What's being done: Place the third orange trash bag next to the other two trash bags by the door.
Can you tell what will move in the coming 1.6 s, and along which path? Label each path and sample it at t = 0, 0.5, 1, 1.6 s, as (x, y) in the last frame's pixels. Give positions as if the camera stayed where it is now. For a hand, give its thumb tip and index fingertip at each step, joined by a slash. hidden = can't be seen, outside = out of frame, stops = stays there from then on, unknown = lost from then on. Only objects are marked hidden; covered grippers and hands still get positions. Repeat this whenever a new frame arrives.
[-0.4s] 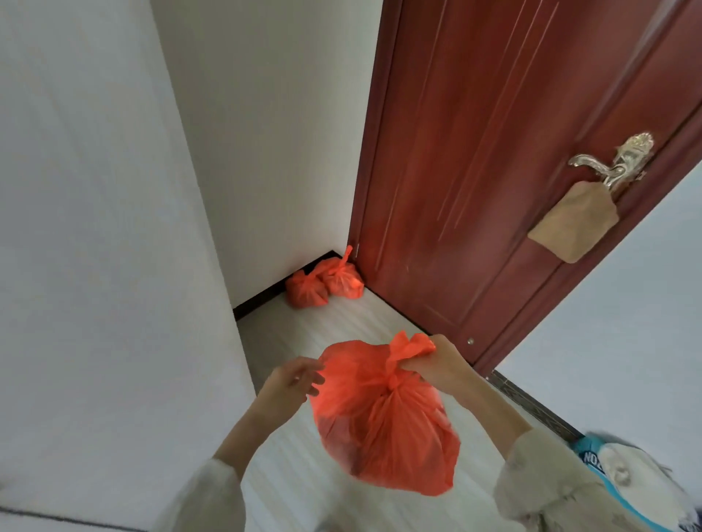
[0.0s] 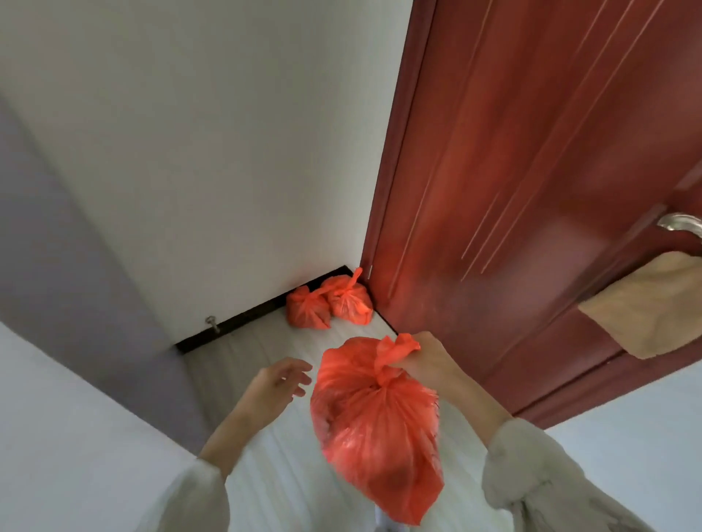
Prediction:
tied orange trash bag: (378, 422) (341, 303) (269, 282) (262, 302)
left hand: (293, 373)/(311, 372) (275, 323)/(289, 313) (238, 292)/(243, 284) (247, 315)/(247, 310)
right hand: (377, 354)/(397, 363) (335, 274)/(333, 275) (275, 279)/(275, 285) (272, 301)/(269, 300)

